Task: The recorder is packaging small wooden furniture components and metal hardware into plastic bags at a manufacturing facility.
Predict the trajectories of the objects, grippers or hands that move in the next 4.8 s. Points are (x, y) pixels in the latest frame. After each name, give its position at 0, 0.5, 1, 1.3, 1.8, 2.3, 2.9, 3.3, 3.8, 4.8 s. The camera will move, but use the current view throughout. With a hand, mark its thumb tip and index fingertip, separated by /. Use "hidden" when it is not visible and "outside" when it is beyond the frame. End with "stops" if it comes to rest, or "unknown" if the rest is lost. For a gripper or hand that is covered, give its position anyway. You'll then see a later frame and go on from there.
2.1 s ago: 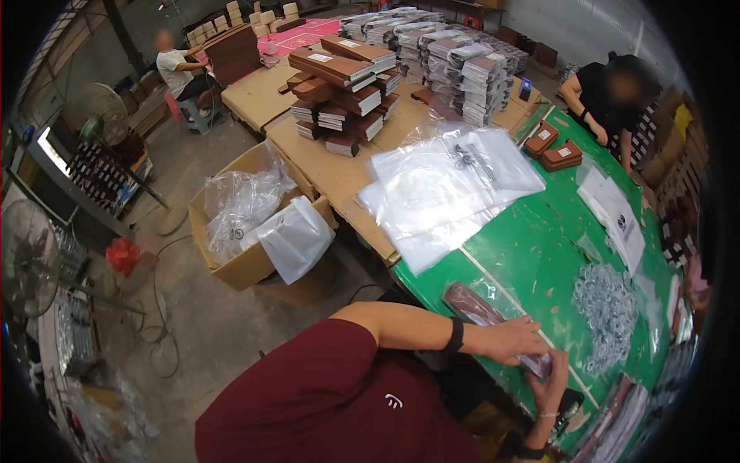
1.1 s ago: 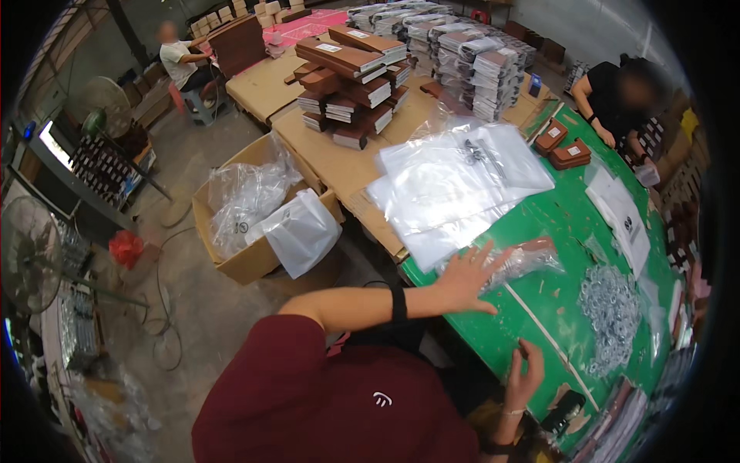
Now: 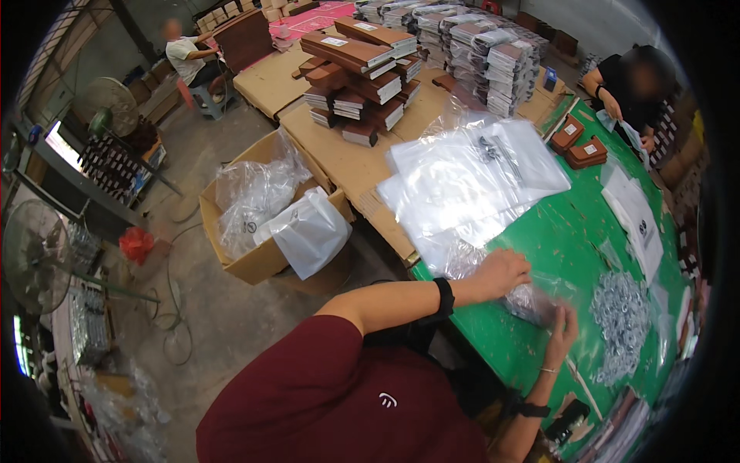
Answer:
brown wooden parts in clear plastic bag: (504, 285) (497, 290) (499, 296) (502, 296) (498, 299) (498, 295) (507, 299) (519, 285) (516, 293) (512, 301)
left hand: (527, 284)/(519, 277) (526, 276)/(511, 275) (525, 280)/(508, 276) (527, 279)/(511, 276) (529, 289)/(518, 284) (528, 287)/(518, 284) (537, 286)/(527, 283) (550, 289)/(543, 283) (538, 305)/(539, 298) (532, 312)/(534, 306)
right hand: (557, 311)/(554, 311) (547, 317)/(554, 319) (558, 308)/(563, 307) (563, 292)/(558, 294) (551, 308)/(555, 312) (554, 300)/(559, 302) (566, 301)/(566, 302) (575, 315)/(575, 315) (566, 328)/(565, 326) (560, 332)/(561, 328)

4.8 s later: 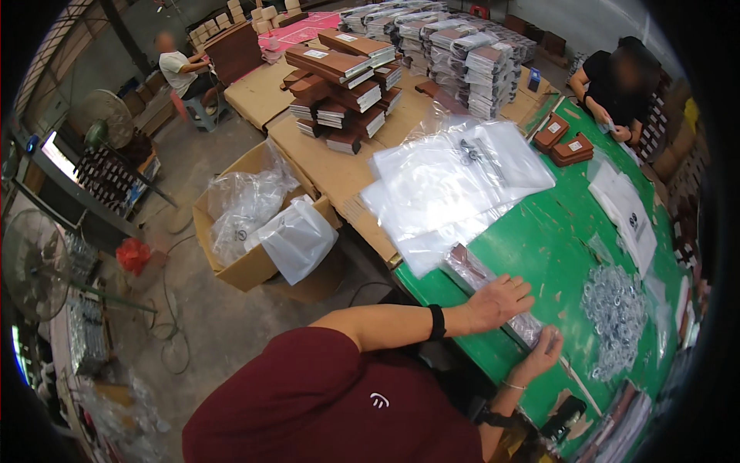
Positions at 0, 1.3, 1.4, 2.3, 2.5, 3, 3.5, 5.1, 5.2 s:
brown wooden parts in clear plastic bag: (498, 300) (487, 304) (486, 308) (485, 305) (485, 304) (482, 306) (498, 292) (479, 343) (480, 344)
left hand: (519, 310)/(521, 304) (504, 313)/(500, 311) (502, 313)/(500, 312) (502, 311)/(498, 310) (503, 310)/(501, 309) (506, 324)/(502, 311) (506, 280)/(520, 257) (505, 373)/(516, 335) (507, 374)/(517, 336)
right hand: (550, 329)/(551, 325) (530, 338)/(541, 330) (526, 342)/(539, 334) (532, 333)/(533, 342) (534, 332)/(534, 340) (532, 331)/(530, 342) (545, 317)/(541, 331) (524, 359)/(526, 365) (525, 360)/(526, 365)

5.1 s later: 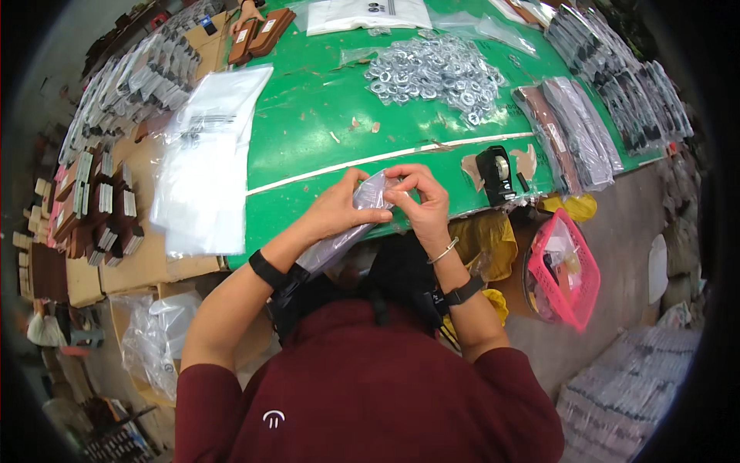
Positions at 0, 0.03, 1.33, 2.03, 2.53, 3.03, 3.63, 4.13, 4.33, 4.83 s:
brown wooden parts in clear plastic bag: (340, 230) (340, 231) (388, 230) (378, 227) (362, 231) (353, 238) (328, 247) (331, 185) (319, 180) (325, 171)
left hand: (388, 220)/(367, 186) (390, 219)/(368, 186) (438, 202)/(427, 181) (423, 197)/(411, 172) (413, 198)/(392, 171) (403, 208)/(375, 174) (364, 203)/(370, 192) (382, 142)/(358, 119) (345, 148)/(314, 105) (336, 217)/(299, 162)
right hand: (387, 194)/(395, 195) (387, 194)/(394, 195) (491, 183)/(507, 173) (505, 212)/(507, 209) (450, 207)/(451, 207) (395, 191)/(420, 178) (380, 199)/(398, 159) (427, 136)/(442, 114) (495, 181)/(512, 168) (502, 184)/(519, 173)

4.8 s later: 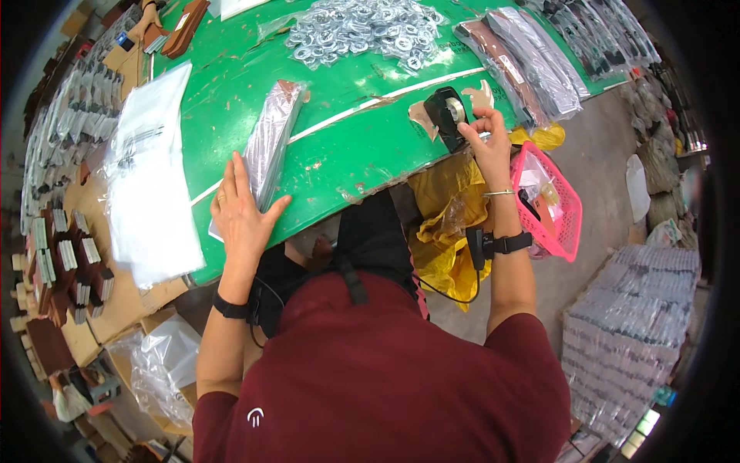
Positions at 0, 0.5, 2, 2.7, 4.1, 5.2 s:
brown wooden parts in clear plastic bag: (262, 156) (263, 155) (230, 180) (227, 179) (239, 174) (244, 188)
left hand: (286, 200)/(233, 156) (282, 192)/(227, 148) (294, 180)/(258, 146) (287, 180)/(248, 136) (279, 181)/(269, 159) (235, 194)/(210, 179)
right hand: (459, 126)/(475, 112) (476, 157)/(477, 148) (267, 153)/(268, 154) (281, 156)/(286, 157) (281, 160)/(290, 161) (286, 177)/(286, 168)

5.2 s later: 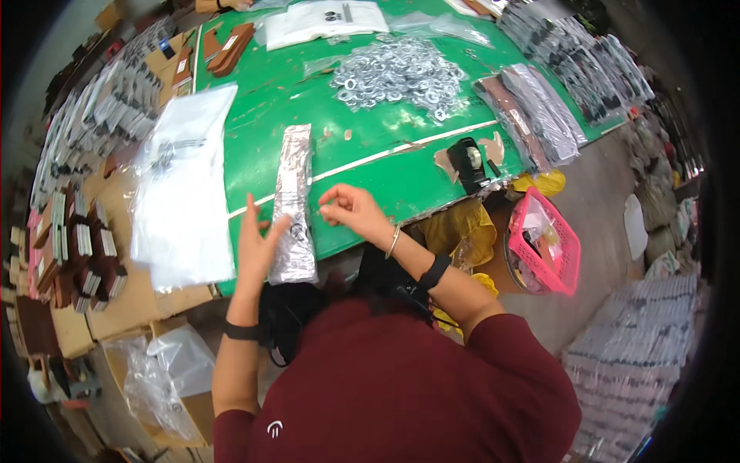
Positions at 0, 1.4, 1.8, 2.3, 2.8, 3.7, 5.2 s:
brown wooden parts in clear plastic bag: (294, 205) (523, 105) (509, 106) (517, 117) stops
clear plastic bag with printed warning: hidden hidden hidden hidden (186, 354) (154, 346) (188, 341)
clear plastic bag with printed warning: hidden hidden hidden hidden hidden (154, 350) (188, 345)
left hand: (275, 212)/(249, 196) (364, 191)/(364, 172) (298, 225)/(294, 208) (171, 334)/(163, 324) (178, 360)/(173, 359) (158, 377)/(149, 355) (159, 329)/(164, 330)
right hand: (325, 204)/(324, 196) (529, 145)/(546, 120) (508, 126)/(517, 107) (269, 245)/(254, 238) (211, 339)/(190, 315) (154, 333)/(149, 324) (186, 331)/(181, 320)

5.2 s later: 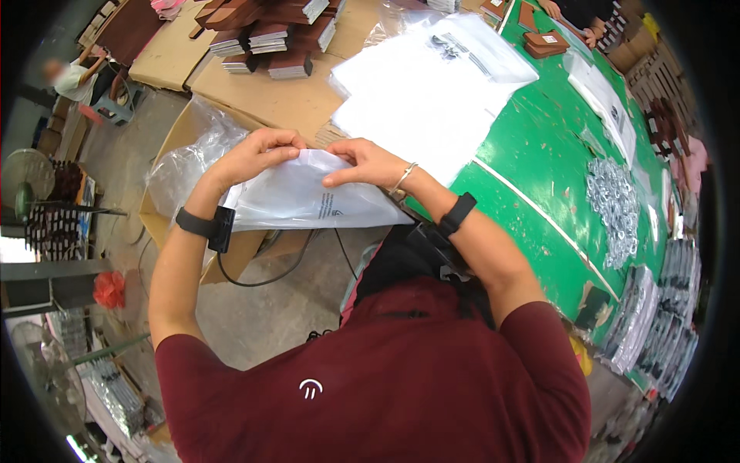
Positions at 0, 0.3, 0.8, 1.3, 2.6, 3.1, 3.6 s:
clear plastic bag with printed warning: (312, 192) (312, 188) (317, 185) (319, 181) (466, 235) (449, 217) (511, 168)
clear plastic bag with printed warning: (308, 194) (308, 191) (312, 187) (315, 184) (454, 232) (436, 215) (223, 148)
left hand: (299, 154)/(299, 158) (294, 143)/(297, 148) (303, 135)/(299, 144) (296, 125)/(295, 135) (451, 218)/(460, 194) (395, 204)/(434, 165) (161, 161)/(162, 149)
right hand: (324, 185)/(320, 166) (347, 165)/(346, 166) (362, 156)/(358, 150) (376, 149)/(378, 158) (454, 201)/(464, 207) (461, 191)/(469, 194) (549, 174)/(544, 180)

